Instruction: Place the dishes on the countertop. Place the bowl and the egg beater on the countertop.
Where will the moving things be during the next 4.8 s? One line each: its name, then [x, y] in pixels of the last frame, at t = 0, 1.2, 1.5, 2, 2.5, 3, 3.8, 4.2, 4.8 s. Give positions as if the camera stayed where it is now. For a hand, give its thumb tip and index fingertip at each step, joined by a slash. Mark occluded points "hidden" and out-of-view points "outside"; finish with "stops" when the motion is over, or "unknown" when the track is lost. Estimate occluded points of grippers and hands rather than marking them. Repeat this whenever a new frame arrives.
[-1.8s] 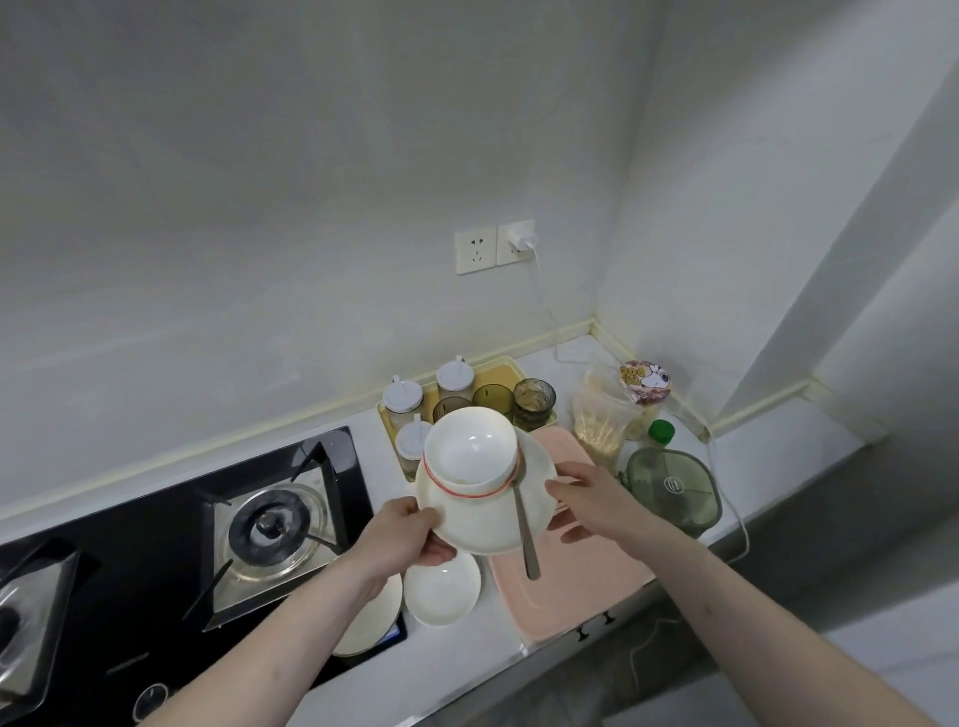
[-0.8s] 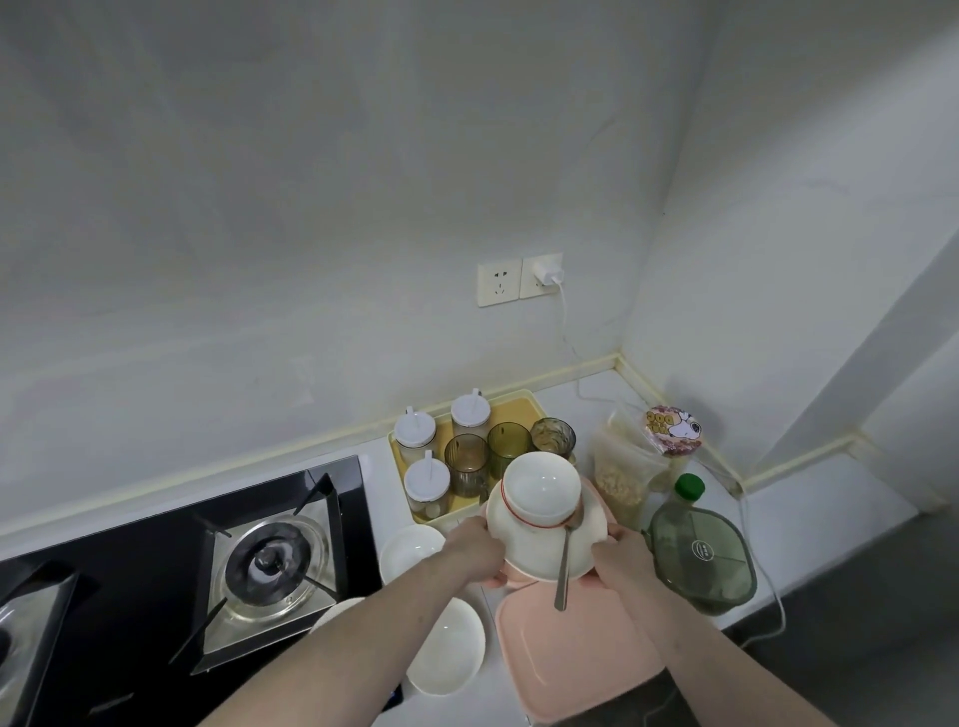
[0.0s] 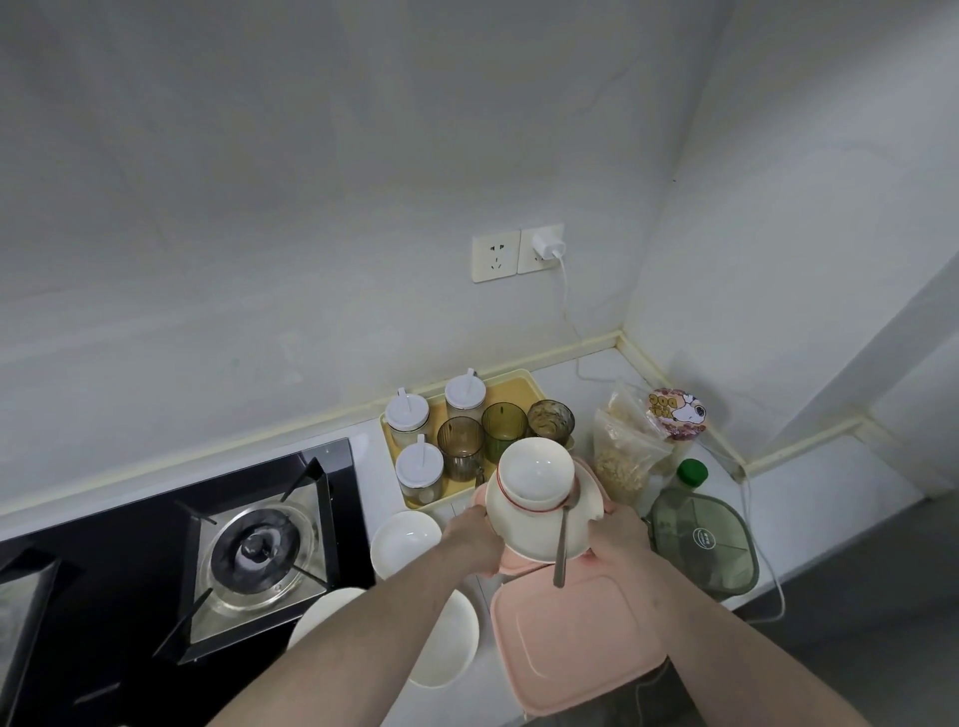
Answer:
left hand: [499, 559]/[493, 535] [353, 649]/[366, 609] [319, 668]/[333, 623] unknown
right hand: [591, 528]/[588, 520] [499, 617]/[496, 567] [472, 640]/[470, 582] unknown

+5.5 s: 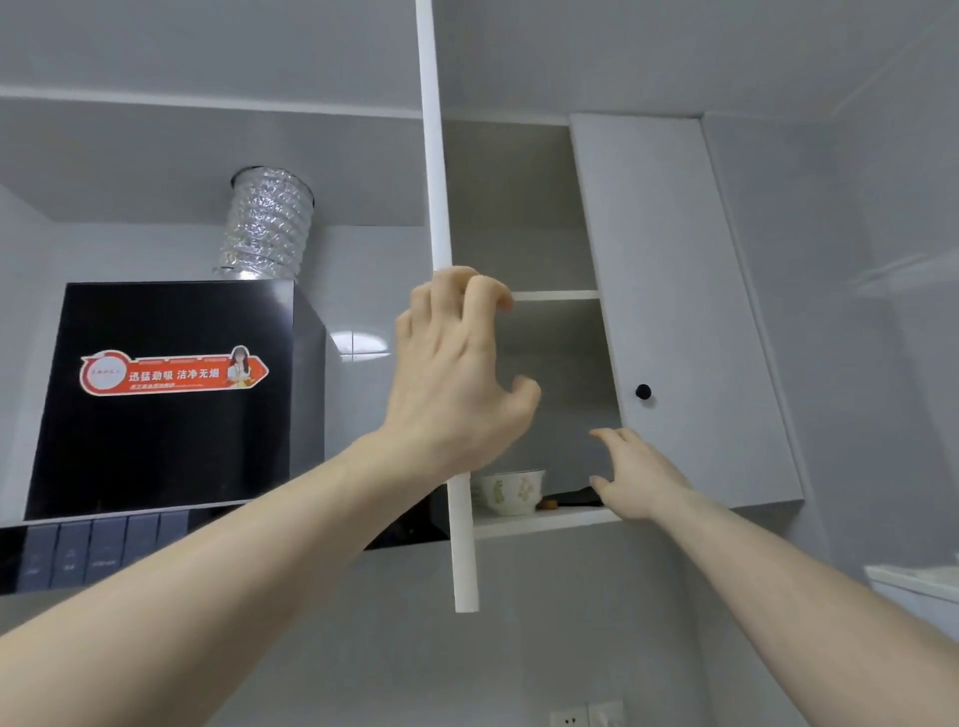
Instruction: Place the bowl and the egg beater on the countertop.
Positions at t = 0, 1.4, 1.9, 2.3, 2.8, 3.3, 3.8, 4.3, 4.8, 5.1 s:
white cabinet door with black knob: [445, 285] [427, 395] [427, 395] [427, 395] [427, 395] [427, 395] [427, 395] hidden hidden hidden
white floral bowl with dark rim: [509, 492] [527, 483] [516, 473] [516, 458] [535, 446] [591, 498] outside hidden hidden hidden
whisk with orange handle: [547, 504] hidden [538, 500] [548, 477] [578, 447] [625, 436] outside outside outside outside
left hand: [518, 372]/[503, 306] [535, 486]/[506, 474] [530, 480]/[503, 469] [543, 477]/[517, 465] [561, 461]/[530, 451] [621, 550]/[558, 510] unknown
right hand: [593, 474]/[594, 428] [544, 502]/[556, 480] [535, 495]/[560, 498] [570, 468]/[571, 474] [602, 437]/[605, 437] [632, 404]/[634, 410] outside outside outside outside

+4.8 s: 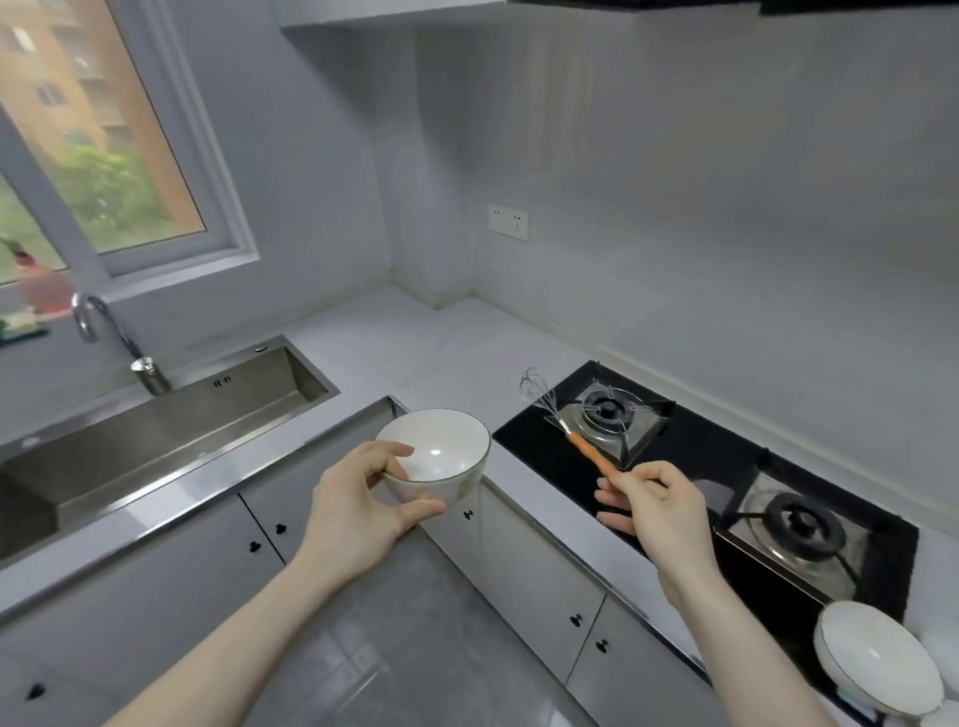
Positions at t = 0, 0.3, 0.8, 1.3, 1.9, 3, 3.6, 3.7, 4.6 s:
white floral bowl with dark rim: [433, 454] [374, 407] [341, 353] [362, 321] [374, 319] [388, 309] stops
whisk with orange handle: [571, 435] [485, 390] [422, 341] [435, 319] [428, 322] [417, 316] [421, 326] stops
left hand: [444, 507]/[399, 494] [382, 445]/[351, 436] [345, 373]/[324, 370] [367, 334]/[353, 335] [379, 329]/[372, 325] [387, 324]/[383, 323] [376, 331]/[381, 316] [377, 330]/[382, 316] [370, 317]/[379, 313]
right hand: [616, 476]/[619, 476] [507, 416]/[512, 419] [436, 363]/[440, 365] [447, 336]/[449, 336] [439, 340]/[438, 342] [422, 336]/[418, 336] [419, 346]/[421, 351] [419, 348]/[420, 351] [414, 329]/[422, 326]

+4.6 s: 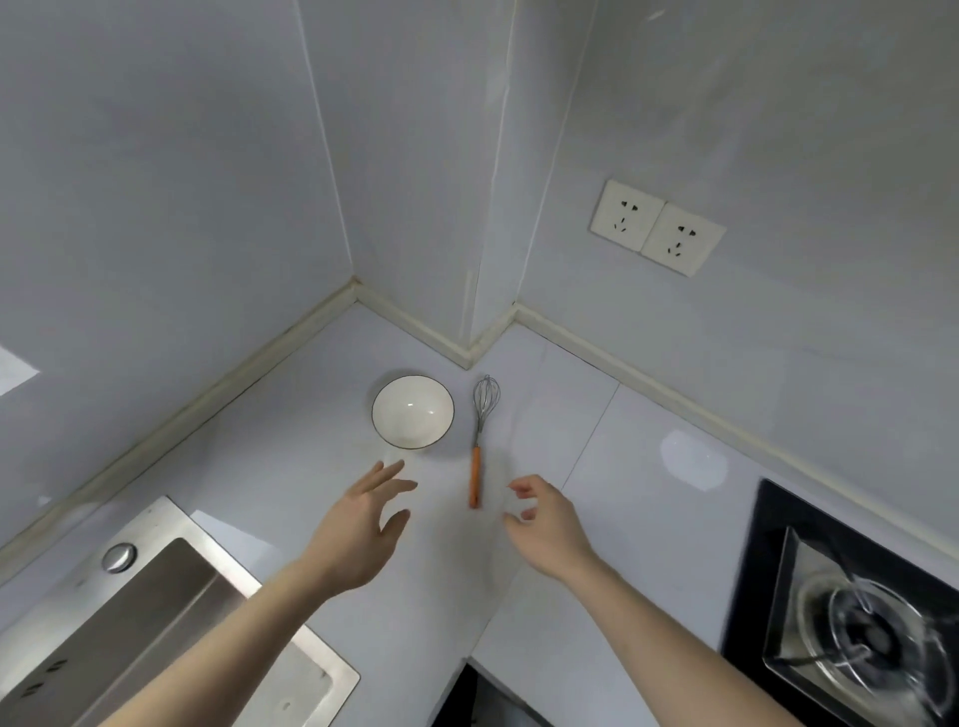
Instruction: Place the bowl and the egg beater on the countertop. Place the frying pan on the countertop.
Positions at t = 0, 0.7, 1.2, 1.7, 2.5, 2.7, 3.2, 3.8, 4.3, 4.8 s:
left hand: [404, 507]/[416, 479] outside unknown
right hand: [505, 515]/[511, 488] outside unknown

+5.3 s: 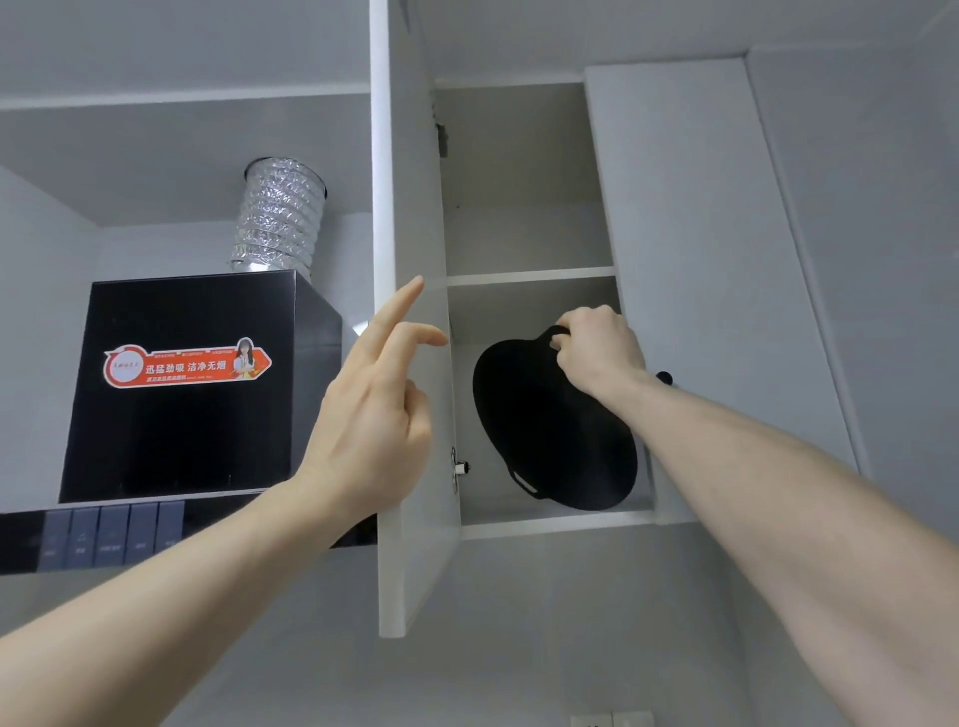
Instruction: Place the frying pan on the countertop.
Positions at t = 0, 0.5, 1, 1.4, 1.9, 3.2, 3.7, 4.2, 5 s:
white cabinet door with black knob: [408, 307] [408, 307] [290, 219] [269, 260] [415, 290] [531, 356] [534, 367] [534, 398] hidden
black two-handled frying pan: [553, 421] [551, 408] outside hidden hidden outside outside outside hidden
left hand: [403, 391]/[447, 347] [405, 393]/[439, 342] [409, 522]/[392, 401] [349, 574]/[384, 434] [457, 543]/[541, 433] [482, 545]/[527, 490] [473, 554]/[520, 516] outside/[306, 726] unknown
right hand: [563, 337]/[562, 338] [562, 277]/[562, 289] [566, 444]/[563, 436] outside outside [568, 703]/[576, 704] [554, 726]/[554, 707] outside outside

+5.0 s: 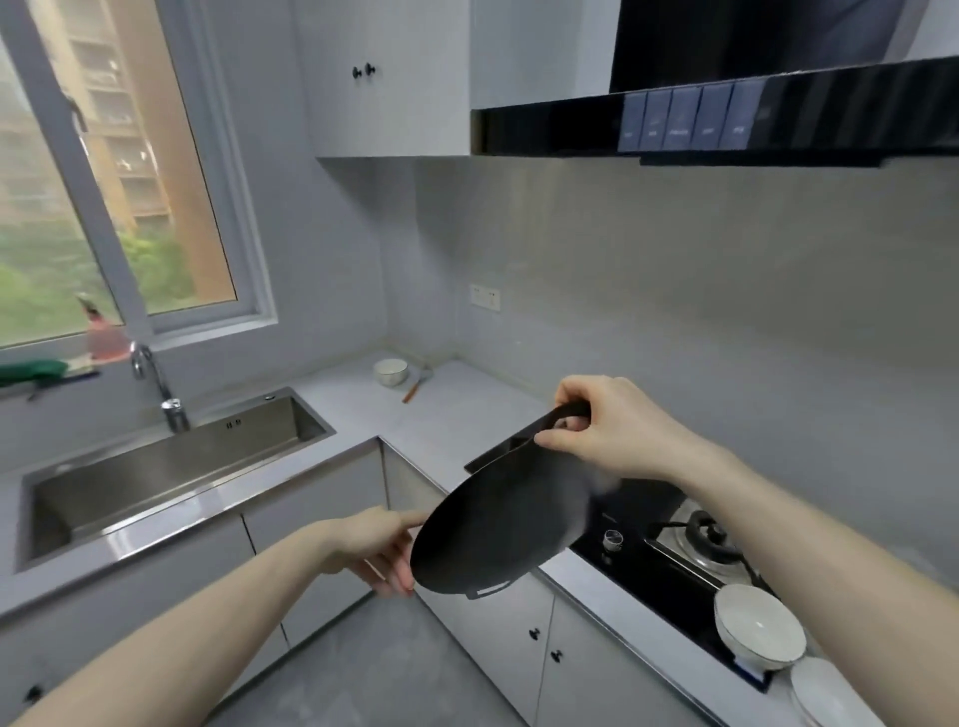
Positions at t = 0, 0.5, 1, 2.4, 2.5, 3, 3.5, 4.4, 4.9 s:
black two-handled frying pan: [505, 513] [434, 467] [434, 407] [433, 385] [439, 382] [455, 383] stops
left hand: [438, 516]/[414, 572] [383, 522]/[389, 544] [370, 435]/[379, 433] [394, 380]/[396, 381] [401, 385]/[402, 384] [413, 390]/[415, 388] [422, 394]/[427, 391] [423, 395]/[429, 394] [407, 398]/[414, 399]
right hand: [543, 434]/[568, 430] [466, 437]/[489, 425] [480, 424]/[497, 417] [457, 408]/[456, 408] [458, 406]/[457, 404] stops

